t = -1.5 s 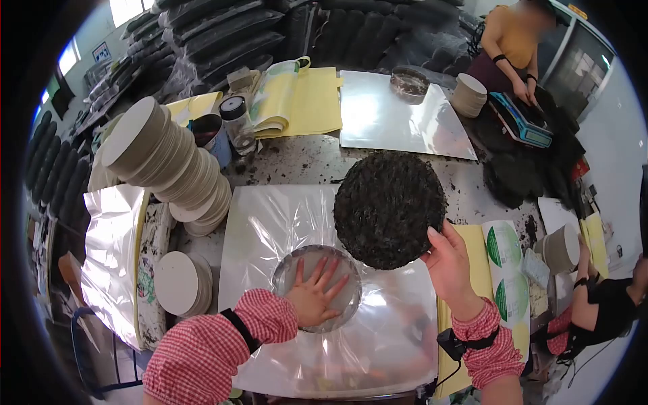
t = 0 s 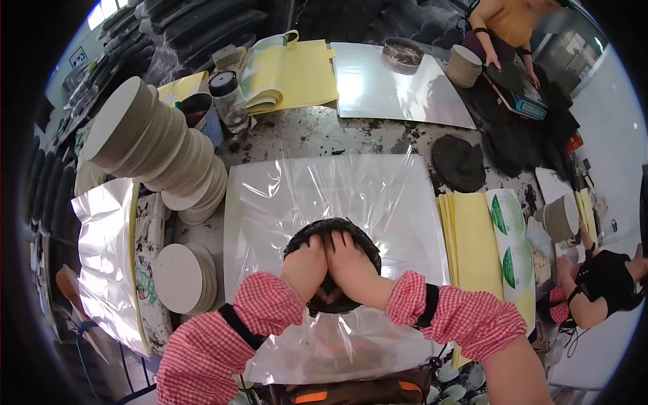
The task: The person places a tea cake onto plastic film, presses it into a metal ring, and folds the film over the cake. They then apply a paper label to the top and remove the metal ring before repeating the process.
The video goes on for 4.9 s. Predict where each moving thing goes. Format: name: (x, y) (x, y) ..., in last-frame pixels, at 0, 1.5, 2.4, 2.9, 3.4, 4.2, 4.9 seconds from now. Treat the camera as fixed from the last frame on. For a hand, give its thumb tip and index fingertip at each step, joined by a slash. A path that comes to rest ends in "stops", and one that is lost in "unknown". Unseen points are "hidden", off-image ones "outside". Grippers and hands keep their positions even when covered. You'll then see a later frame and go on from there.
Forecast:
dark round tea cake: (332, 265) (334, 279) stops
round green label: (516, 263) (516, 263) (516, 263) (516, 263) (516, 263) (521, 264) (335, 287)
left hand: (318, 279)/(314, 250) (219, 282)/(224, 276) (346, 293)/(323, 241) (340, 285)/(333, 272) (356, 298)/(349, 261) (348, 299)/(355, 264) (347, 301)/(352, 276)
right hand: (334, 291)/(328, 242) (477, 272)/(469, 250) (337, 294)/(326, 276) (368, 247)/(351, 252) (348, 284)/(352, 281) (509, 271)/(512, 266) (343, 332)/(355, 279)

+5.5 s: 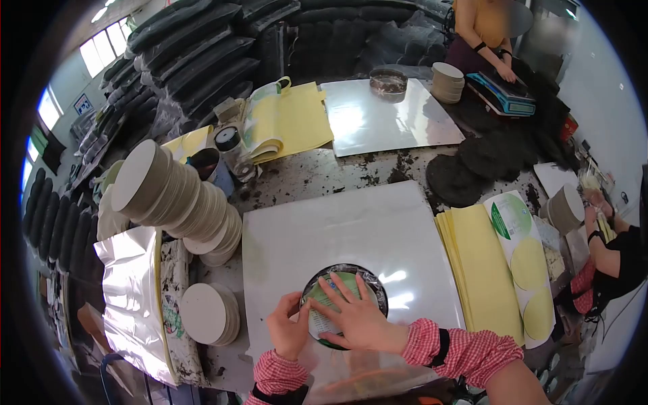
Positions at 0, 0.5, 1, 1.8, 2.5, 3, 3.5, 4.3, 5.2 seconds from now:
dark round tea cake: (345, 305) (284, 364) hidden hidden hidden hidden hidden hidden hidden
dark round tea cake: (455, 180) (455, 180) (455, 180) (455, 180) (455, 180) (455, 180) (445, 180) (341, 286) (336, 292)
metal ring mold: (345, 306) (366, 347) (343, 364) (322, 398) (337, 297) stops
clear plastic film sheet: (345, 305) (284, 364) hidden hidden hidden hidden hidden hidden hidden
round green label: (342, 310) (277, 371) hidden hidden hidden hidden hidden hidden hidden
round cardboard disc: (205, 313) (205, 313) (205, 313) (205, 313) (206, 313) (205, 314) (327, 285) hidden hidden
left hand: (306, 307)/(303, 298) (354, 372)/(354, 362) (273, 388)/(270, 383) (276, 383)/(272, 378) (222, 333)/(210, 315) (224, 338)/(210, 319) (318, 327)/(320, 312) (301, 276)/(314, 257) (313, 290)/(304, 267)
right hand: (322, 336)/(312, 300) (314, 360)/(312, 320) (375, 391)/(364, 356) outside/(370, 397) (417, 400)/(409, 391) (451, 192)/(449, 178) (441, 208)/(438, 181) (381, 324)/(362, 310) (337, 322)/(329, 271)

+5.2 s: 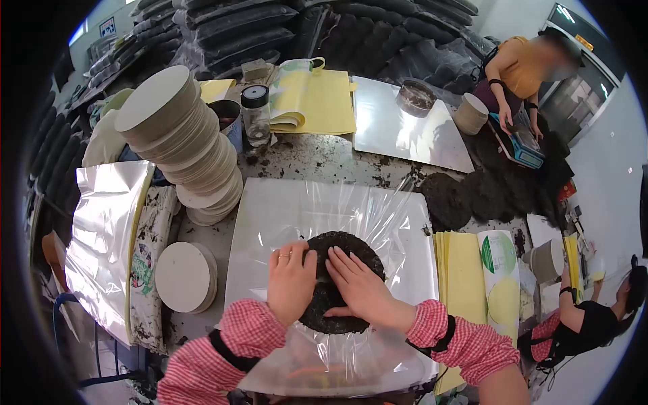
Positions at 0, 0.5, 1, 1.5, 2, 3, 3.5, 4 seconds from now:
clear plastic film sheet: (332, 283) (331, 286) (333, 288) (333, 288) (332, 289) (342, 272) (329, 289) (332, 289)
left hand: (309, 276)/(308, 250) (312, 292)/(312, 262) (356, 328)/(346, 316) (266, 321)/(252, 298) (250, 316)/(244, 299) (334, 286)/(320, 263) (334, 298)/(329, 272) (341, 310)/(341, 272)
right hand: (326, 313)/(331, 260) (324, 304)/(322, 265) (354, 269)/(364, 234) (415, 284)/(429, 264) (422, 296)/(431, 273) (391, 229)/(366, 222) (335, 289)/(336, 280) (393, 278)/(396, 275)

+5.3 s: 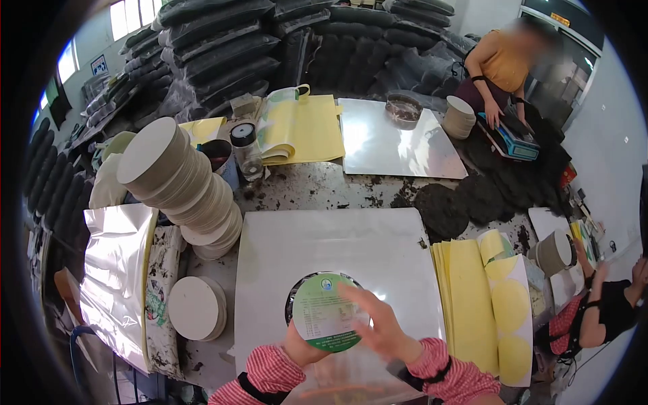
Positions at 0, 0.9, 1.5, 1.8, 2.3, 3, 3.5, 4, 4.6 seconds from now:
metal ring mold: (325, 311) (325, 311) (325, 311) (325, 311) (325, 311) (325, 311) (325, 311) (377, 343) (337, 368)
label backing sheet: (510, 309) (510, 309) (510, 309) (510, 309) (506, 298) (468, 315) (468, 302) stops
small yellow paper scrap: hidden hidden (267, 322) (284, 325) (460, 338) hidden hidden hidden hidden
left hand: (348, 340)/(347, 314) (327, 272)/(320, 277) (263, 304)/(272, 309) (279, 310)/(285, 315) (458, 327)/(455, 323) (455, 354)/(456, 341) (270, 320)/(269, 311) (370, 357)/(371, 342) (298, 363)/(293, 357)

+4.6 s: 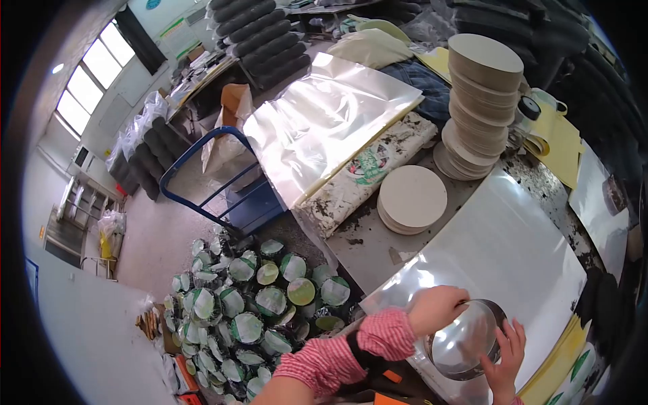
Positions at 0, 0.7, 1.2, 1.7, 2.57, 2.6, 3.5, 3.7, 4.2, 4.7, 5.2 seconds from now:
dark round tea cake: (605, 299) (605, 299) (605, 299) (605, 299) (577, 282) (571, 280) (517, 292) (519, 291) (518, 292) (503, 293) (510, 290)
metal ring mold: (468, 339) (479, 321) (427, 330) (507, 291) stops
clear plastic film sheet: (481, 283) (490, 292) (498, 295) (502, 294) (502, 294) (502, 294) (502, 294) (502, 294) (502, 294) (500, 294) (510, 292)
round cardboard disc: (413, 195) (413, 195) (413, 195) (410, 197) (505, 290) (505, 290) hidden hidden hidden hidden hidden
left hand: (461, 310)/(460, 302) (405, 308)/(413, 298) (430, 299)/(431, 295) (414, 231)/(422, 200) (453, 325)/(475, 298) (438, 323)/(459, 292) (506, 280)/(518, 260) (511, 275)/(526, 253) (508, 275)/(523, 259) (480, 296)/(508, 271) (487, 317)/(485, 307)
right hand: (474, 357)/(496, 333) (464, 359)/(485, 354) (442, 365)/(449, 350) (462, 401)/(468, 390) (583, 315)/(583, 303) (578, 315)/(578, 304) (524, 342)/(533, 320) (512, 336)/(518, 313) (505, 308)/(532, 273) (482, 309)/(511, 272) (520, 301)/(523, 297)

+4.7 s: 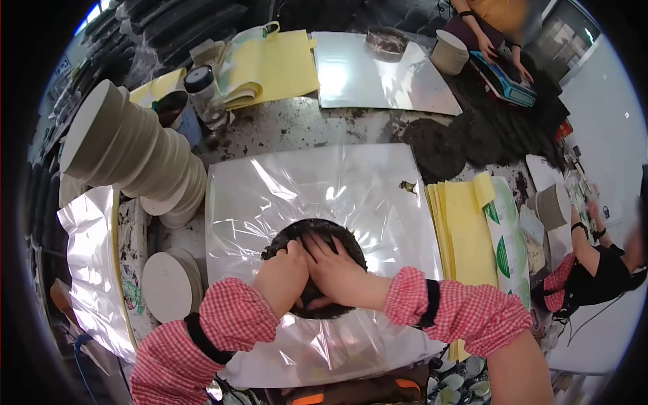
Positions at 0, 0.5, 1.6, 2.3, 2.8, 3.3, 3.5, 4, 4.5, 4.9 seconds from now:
clear plastic film sheet: (318, 268) (315, 269) (317, 270) (322, 248) (315, 256) (320, 270) (327, 271) (333, 273) (319, 276) (315, 273)
round green label: (516, 303) (516, 303) (516, 303) (516, 303) (516, 303) (516, 303) (516, 303) (517, 301) (382, 256) (314, 278)
left hand: (297, 295)/(296, 250) (313, 317)/(304, 310) (321, 322)/(303, 291) (329, 281)/(312, 248) (320, 287)/(313, 261) (326, 293)/(323, 250) (326, 296)/(322, 253) (328, 297)/(322, 252) (336, 293)/(328, 253) (335, 302)/(334, 266)
right hand: (310, 304)/(300, 249) (336, 264)/(335, 258) (355, 303)/(365, 263) (371, 235)/(368, 212) (312, 288)/(317, 283) (327, 281)/(326, 276) (480, 275)/(485, 270) (506, 320)/(510, 314) (386, 297)/(406, 254) (316, 295)/(317, 238)

